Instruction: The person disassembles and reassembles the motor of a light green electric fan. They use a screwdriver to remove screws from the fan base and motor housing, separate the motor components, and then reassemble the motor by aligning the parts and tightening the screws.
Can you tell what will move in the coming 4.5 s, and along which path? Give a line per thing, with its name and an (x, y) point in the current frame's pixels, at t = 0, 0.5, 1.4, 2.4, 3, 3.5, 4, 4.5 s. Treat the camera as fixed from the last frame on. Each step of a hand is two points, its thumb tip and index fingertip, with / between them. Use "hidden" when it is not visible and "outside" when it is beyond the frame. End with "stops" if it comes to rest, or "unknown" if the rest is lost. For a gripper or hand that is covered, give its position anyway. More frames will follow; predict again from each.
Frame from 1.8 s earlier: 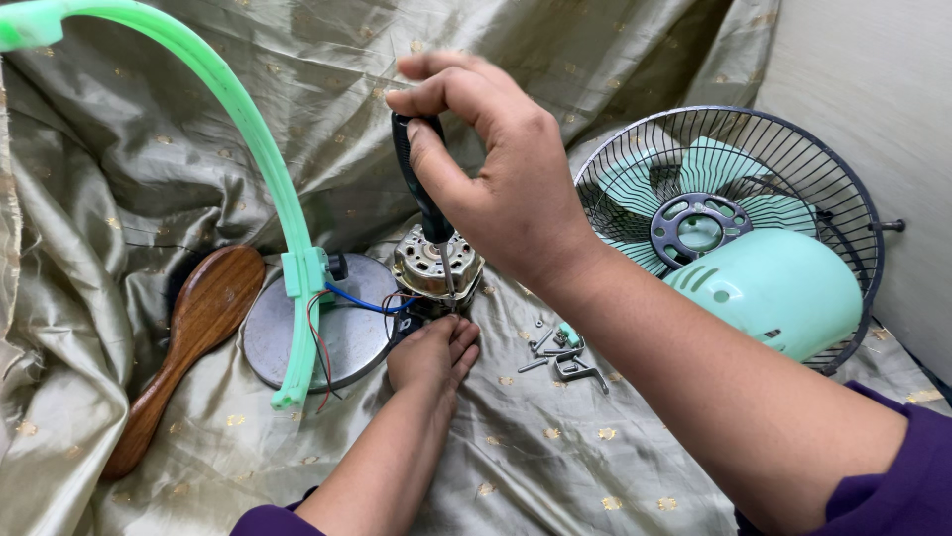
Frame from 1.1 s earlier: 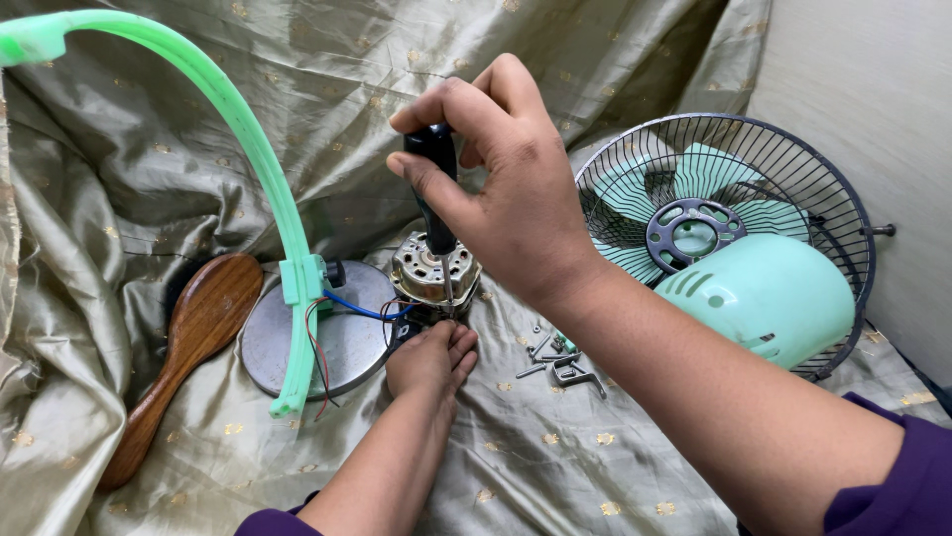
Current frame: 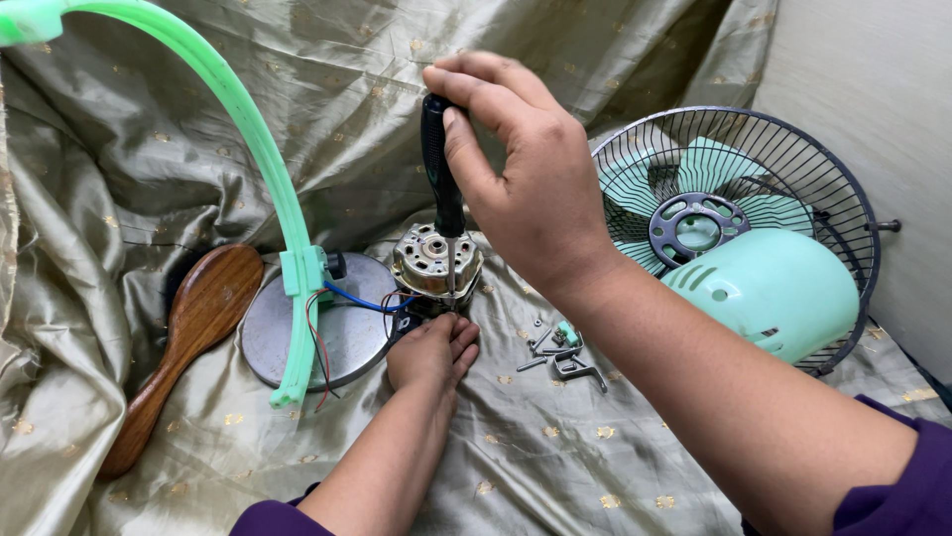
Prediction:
black-handled screwdriver: (448, 203) (437, 207) (439, 209) (429, 212) (420, 214) (431, 209) stops
right hand: (437, 112)/(427, 79) (426, 129)/(405, 84) (418, 127)/(417, 101) (403, 140)/(392, 105) (391, 156)/(375, 102) (406, 145)/(393, 105) (404, 142)/(406, 113) (407, 145)/(404, 109)

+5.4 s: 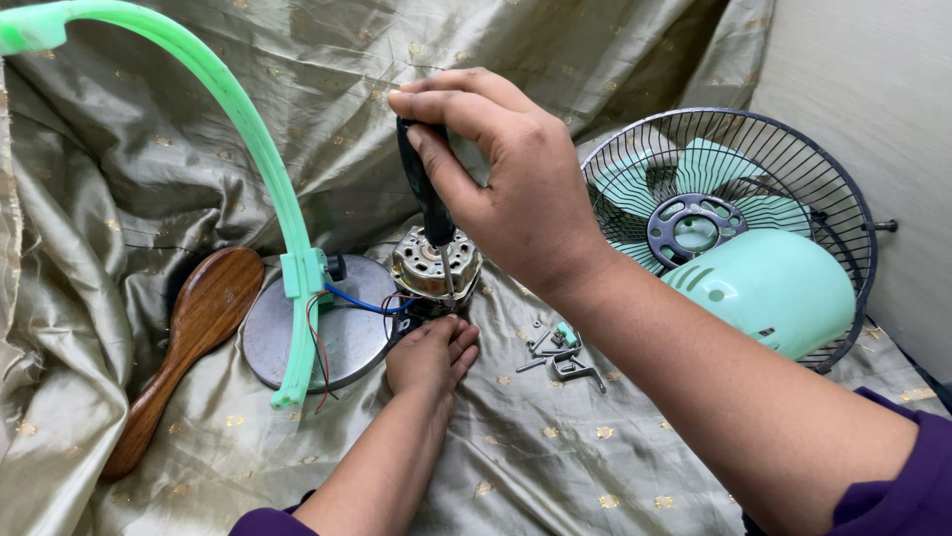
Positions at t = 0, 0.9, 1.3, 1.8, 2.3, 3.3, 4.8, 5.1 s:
left hand: (450, 319)/(455, 322) (458, 314)/(462, 318) (466, 310)/(464, 304) (479, 319)/(483, 308) (441, 313)/(467, 308) (447, 319)/(466, 310) stops
right hand: (412, 139)/(397, 104) (407, 143)/(415, 104) (403, 139)/(392, 104) (390, 136)/(397, 113) (424, 124)/(413, 81) (389, 147)/(418, 110) (408, 136)/(403, 108) (415, 129)/(400, 109)

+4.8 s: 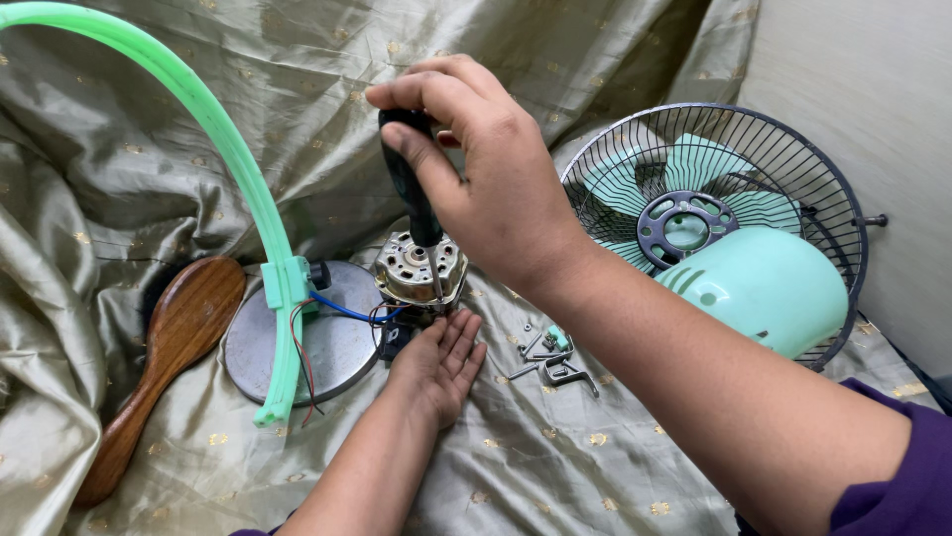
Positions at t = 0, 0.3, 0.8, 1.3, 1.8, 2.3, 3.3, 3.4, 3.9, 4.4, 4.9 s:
black-handled screwdriver: (419, 210) (417, 209) (428, 202) (423, 198) (384, 209) (385, 199) (392, 197) (390, 197) (386, 194) stops
left hand: (438, 320)/(455, 314) (440, 319)/(455, 313) (503, 339)/(450, 319) (462, 251)/(371, 184) (421, 166)/(398, 168) (420, 151)/(397, 166) (434, 152)/(408, 168) (431, 150)/(405, 167) (424, 151)/(400, 165) (415, 138)/(393, 156) (415, 138)/(394, 159)
right hand: (388, 137)/(382, 108) (395, 131)/(379, 110) (418, 116)/(414, 97) (409, 136)/(414, 86) (439, 230)/(430, 148) (436, 340)/(429, 248) (452, 322)/(429, 257) (451, 323)/(430, 253) (446, 322)/(484, 250) (447, 319)/(475, 270) (440, 318)/(470, 252)

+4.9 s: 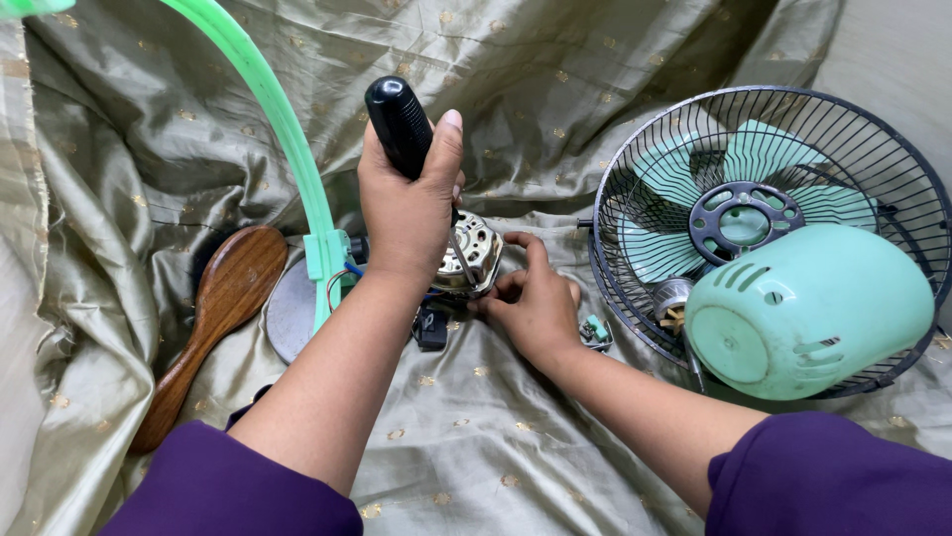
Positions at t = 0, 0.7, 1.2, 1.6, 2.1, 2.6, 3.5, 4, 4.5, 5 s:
black-handled screwdriver: (421, 171) (413, 177) (420, 172) (418, 173) (417, 173) (419, 172) (418, 173) (416, 175) (421, 169) (455, 171)
left hand: (455, 119)/(433, 141) (445, 123)/(420, 140) (454, 120)/(429, 140) (452, 119)/(428, 140) (453, 121)/(428, 141) (454, 121)/(432, 140) (451, 121)/(429, 141) (450, 121)/(428, 140) (456, 117)/(434, 137) (495, 125)/(470, 126)
right hand: (474, 304)/(507, 239) (480, 304)/(498, 235) (477, 314)/(460, 225) (473, 316)/(458, 230) (481, 314)/(459, 230) (485, 311)/(461, 226) (484, 312)/(457, 228) (496, 307)/(457, 227) (489, 309)/(468, 219) (480, 313)/(471, 234)

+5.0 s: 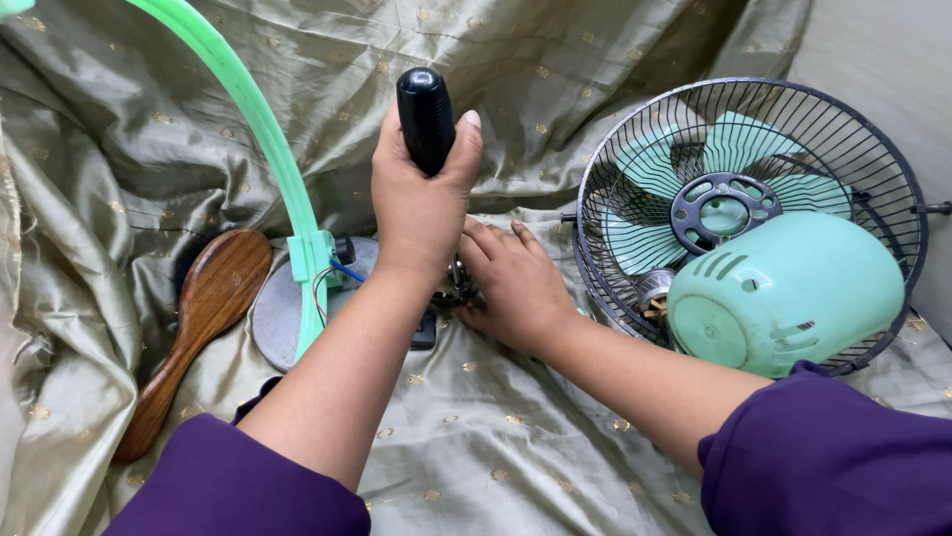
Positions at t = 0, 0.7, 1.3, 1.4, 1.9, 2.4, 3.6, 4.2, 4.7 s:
black-handled screwdriver: (434, 167) (417, 168) (459, 175) (457, 173) (435, 193) (437, 204) (425, 198) (438, 194) (438, 196)
left hand: (474, 120)/(449, 121) (450, 117)/(427, 136) (439, 91)/(457, 88) (434, 84)/(465, 100) (435, 304)/(464, 312) (450, 302)/(473, 312) (467, 306)/(470, 304) (461, 295)/(471, 305) (457, 298)/(468, 307)
right hand: (465, 310)/(454, 231) (471, 313)/(446, 232) (466, 199)/(467, 67) (463, 186)/(475, 29) (404, 159)/(395, 83) (393, 150)/(393, 107) (397, 123)/(387, 81) (418, 128)/(418, 91) (414, 130)/(417, 87)

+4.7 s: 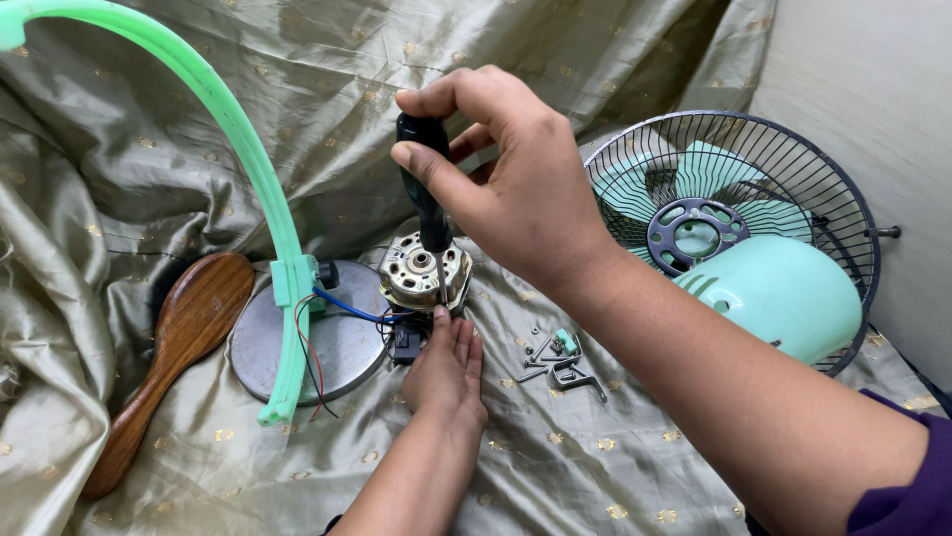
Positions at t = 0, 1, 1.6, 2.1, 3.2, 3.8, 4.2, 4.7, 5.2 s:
right hand: (408, 150)/(411, 109) (393, 147)/(395, 102) (387, 144)/(389, 101) (411, 129)/(404, 90) (394, 150)/(410, 104) (381, 155)/(395, 113) (397, 150)/(400, 111) (404, 149)/(397, 115) (403, 148)/(387, 112)

